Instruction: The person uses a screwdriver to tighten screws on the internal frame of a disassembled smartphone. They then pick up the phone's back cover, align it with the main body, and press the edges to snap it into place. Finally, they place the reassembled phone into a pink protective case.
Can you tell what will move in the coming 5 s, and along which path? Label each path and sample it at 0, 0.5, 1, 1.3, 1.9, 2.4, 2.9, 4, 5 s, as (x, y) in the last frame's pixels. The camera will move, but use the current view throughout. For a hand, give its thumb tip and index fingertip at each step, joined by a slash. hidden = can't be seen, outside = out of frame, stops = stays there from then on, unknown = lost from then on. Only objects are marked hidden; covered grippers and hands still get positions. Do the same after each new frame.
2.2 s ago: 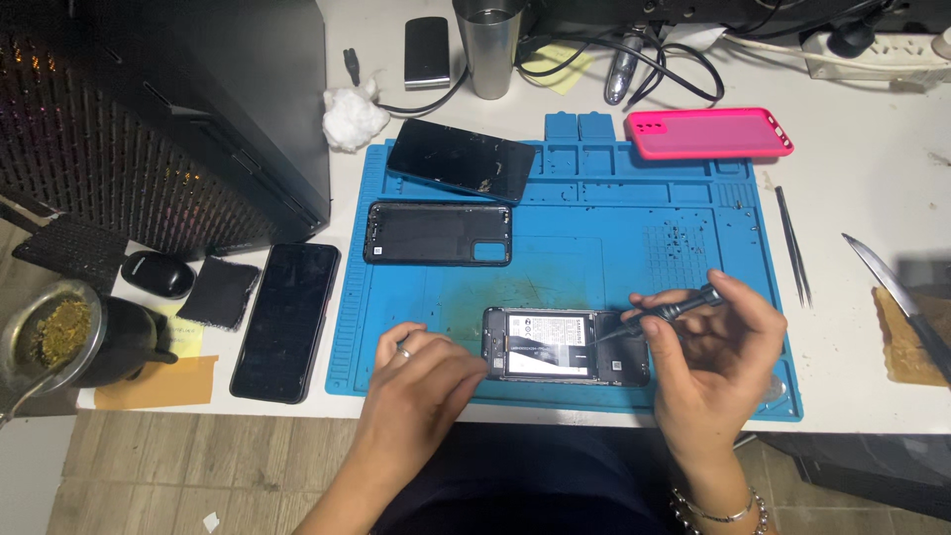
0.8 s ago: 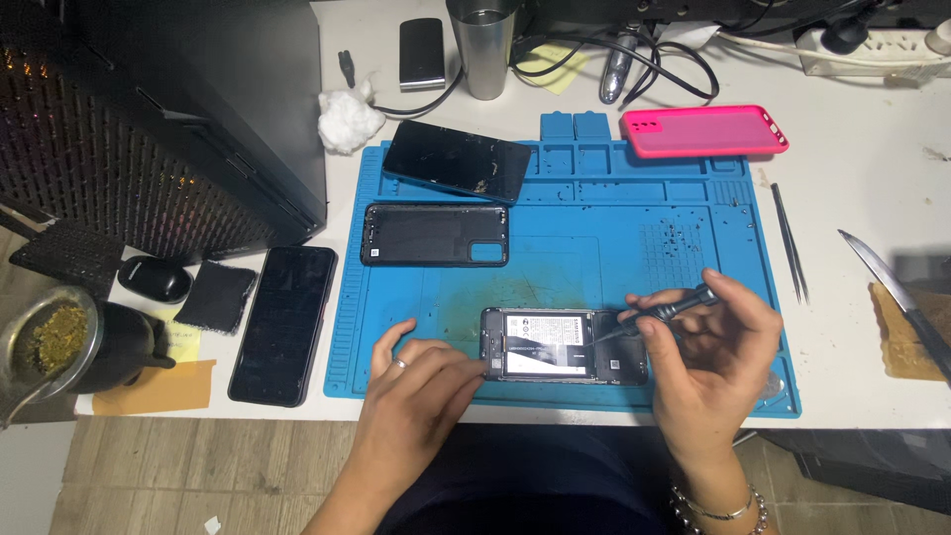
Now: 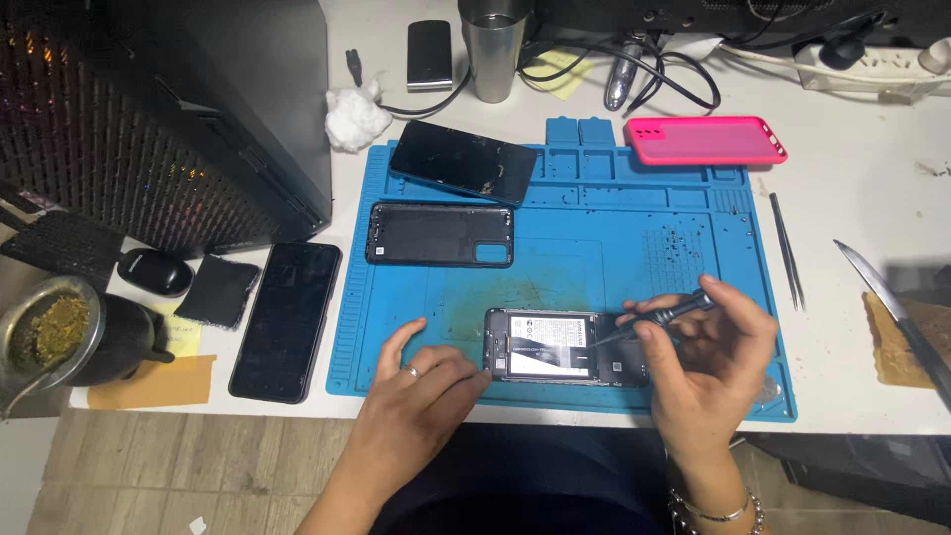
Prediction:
metal precision screwdriver: (657, 318) (526, 337) (518, 334) (518, 335) (490, 343) (494, 349) (487, 352) (556, 336) (680, 319)
left hand: (477, 381)/(487, 378) (476, 408)/(480, 389) (471, 407)/(475, 387) (469, 409)/(475, 387) (473, 407)/(476, 387) (471, 408)/(475, 386) (467, 410)/(469, 393) (458, 406)/(469, 389) (423, 309)/(424, 303)
right hand: (644, 323)/(707, 289) (518, 356)/(552, 301) (508, 352)/(538, 300) (505, 354)/(538, 300) (503, 360)/(499, 319) (498, 364)/(502, 330) (475, 371)/(490, 340) (541, 343)/(596, 303) (691, 316)/(731, 269)

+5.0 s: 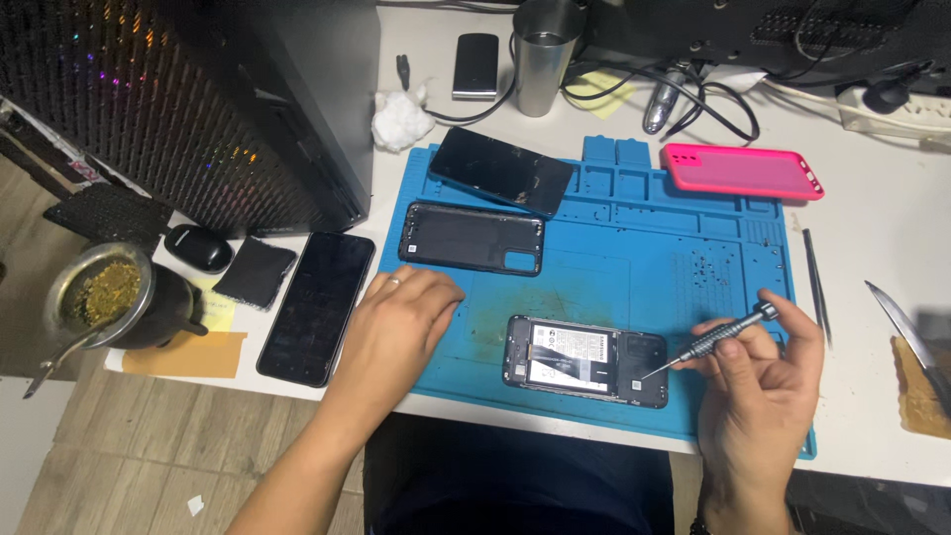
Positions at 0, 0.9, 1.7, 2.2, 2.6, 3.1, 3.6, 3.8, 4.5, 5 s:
left hand: (456, 308)/(458, 303) (469, 296)/(458, 309) (459, 305)/(475, 300) (464, 304)/(469, 300) (511, 353)/(512, 347) (514, 358)/(521, 348) (512, 359)/(521, 344) (510, 356)/(519, 344) (516, 358)/(511, 354) (517, 358)/(514, 355)

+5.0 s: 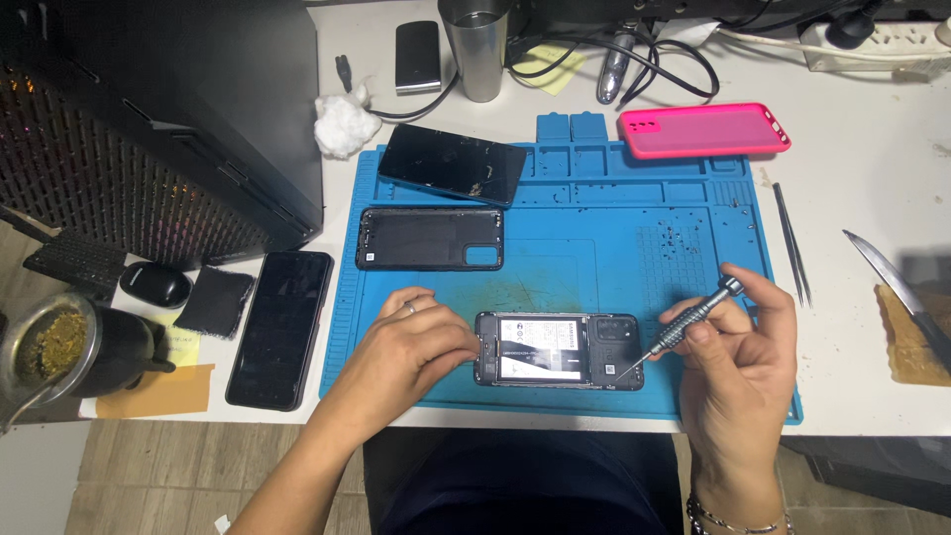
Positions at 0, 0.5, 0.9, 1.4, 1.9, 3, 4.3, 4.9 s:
metal precision screwdriver: (679, 330) (678, 329) (678, 329) (677, 328) (675, 328) (498, 311) (482, 312) (469, 321)
left hand: (480, 359)/(475, 356) (476, 361)/(477, 351) (468, 356)/(472, 359) (462, 354)/(471, 361) (461, 357)/(466, 363) (490, 382)/(469, 340) stops
right hand: (694, 324)/(731, 274) (692, 323)/(731, 274) (689, 322)/(727, 273) (687, 321)/(726, 271) (690, 322)/(728, 272) (499, 329)/(518, 270) (488, 331)/(493, 277) (482, 337)/(473, 289)

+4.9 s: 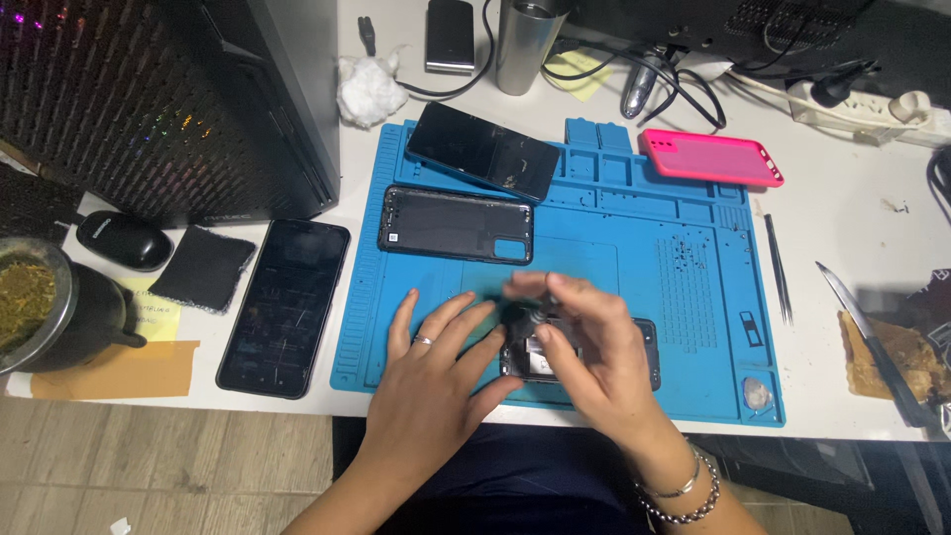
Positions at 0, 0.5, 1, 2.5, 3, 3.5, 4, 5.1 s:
metal precision screwdriver: (535, 317) (542, 320) (567, 317) (690, 330) stops
left hand: (524, 381)/(506, 335) (525, 382)/(503, 338) (524, 386)/(504, 343) (446, 298)/(448, 302) (453, 298)/(451, 299) (447, 303)/(447, 302) (533, 353)/(530, 358) (522, 358)/(525, 344)
right hand: (542, 333)/(549, 284) (536, 345)/(564, 299) (553, 340)/(602, 291) (683, 333)/(745, 299) stops

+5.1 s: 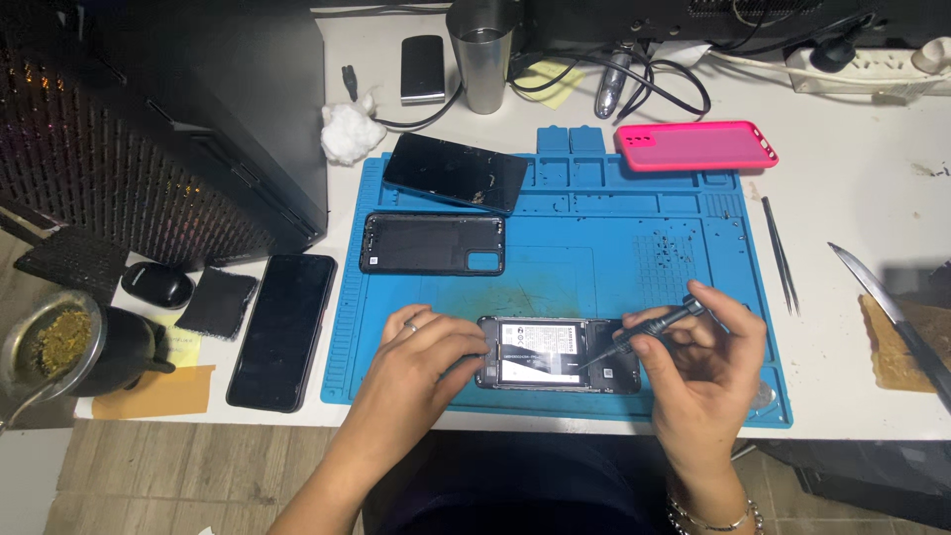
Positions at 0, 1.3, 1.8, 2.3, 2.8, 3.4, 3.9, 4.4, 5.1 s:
metal precision screwdriver: (645, 331) (516, 314) (511, 315) (496, 318) (497, 320) (490, 329) (495, 326) (485, 337) (502, 335)
left hand: (484, 366)/(485, 351) (477, 396)/(476, 376) (475, 394)/(473, 374) (476, 396)/(477, 374) (476, 397)/(477, 373) (476, 398)/(475, 376) stops
right hand: (638, 336)/(695, 292) (505, 331)/(536, 272) (502, 332)/(530, 275) (502, 332)/(500, 285) (487, 342)/(505, 287) (493, 347)/(501, 301) (498, 344)/(509, 295) (496, 355)/(488, 311) (513, 352)/(517, 301)

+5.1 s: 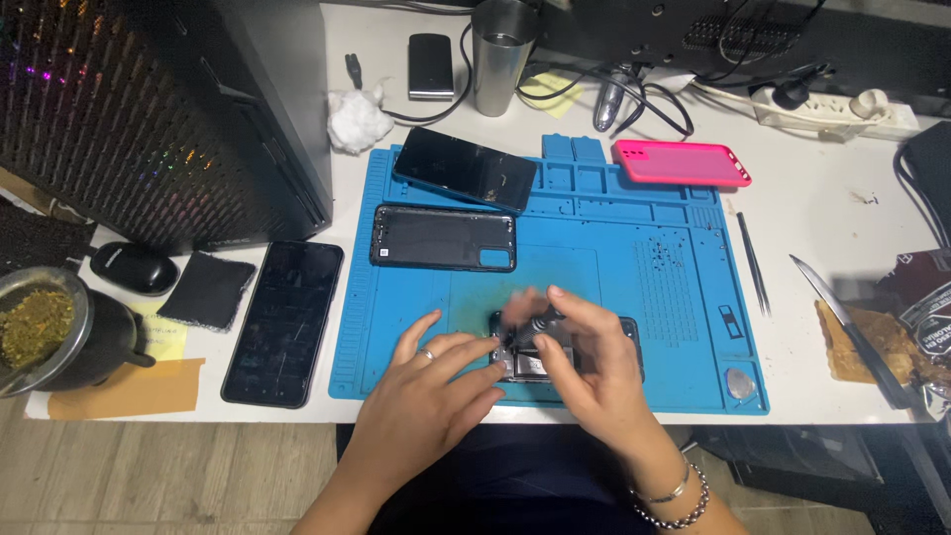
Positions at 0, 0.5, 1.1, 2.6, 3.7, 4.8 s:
metal precision screwdriver: (533, 327) (628, 324) (669, 314) (667, 323) stops
left hand: (502, 393)/(503, 372) (505, 390)/(505, 356) (441, 352)/(449, 346) (395, 338)/(406, 344) (439, 315)/(437, 313) (422, 316)/(435, 311)
right hand: (541, 344)/(552, 293) (614, 339)/(684, 301) (674, 314)/(720, 276) (676, 316)/(715, 278) stops

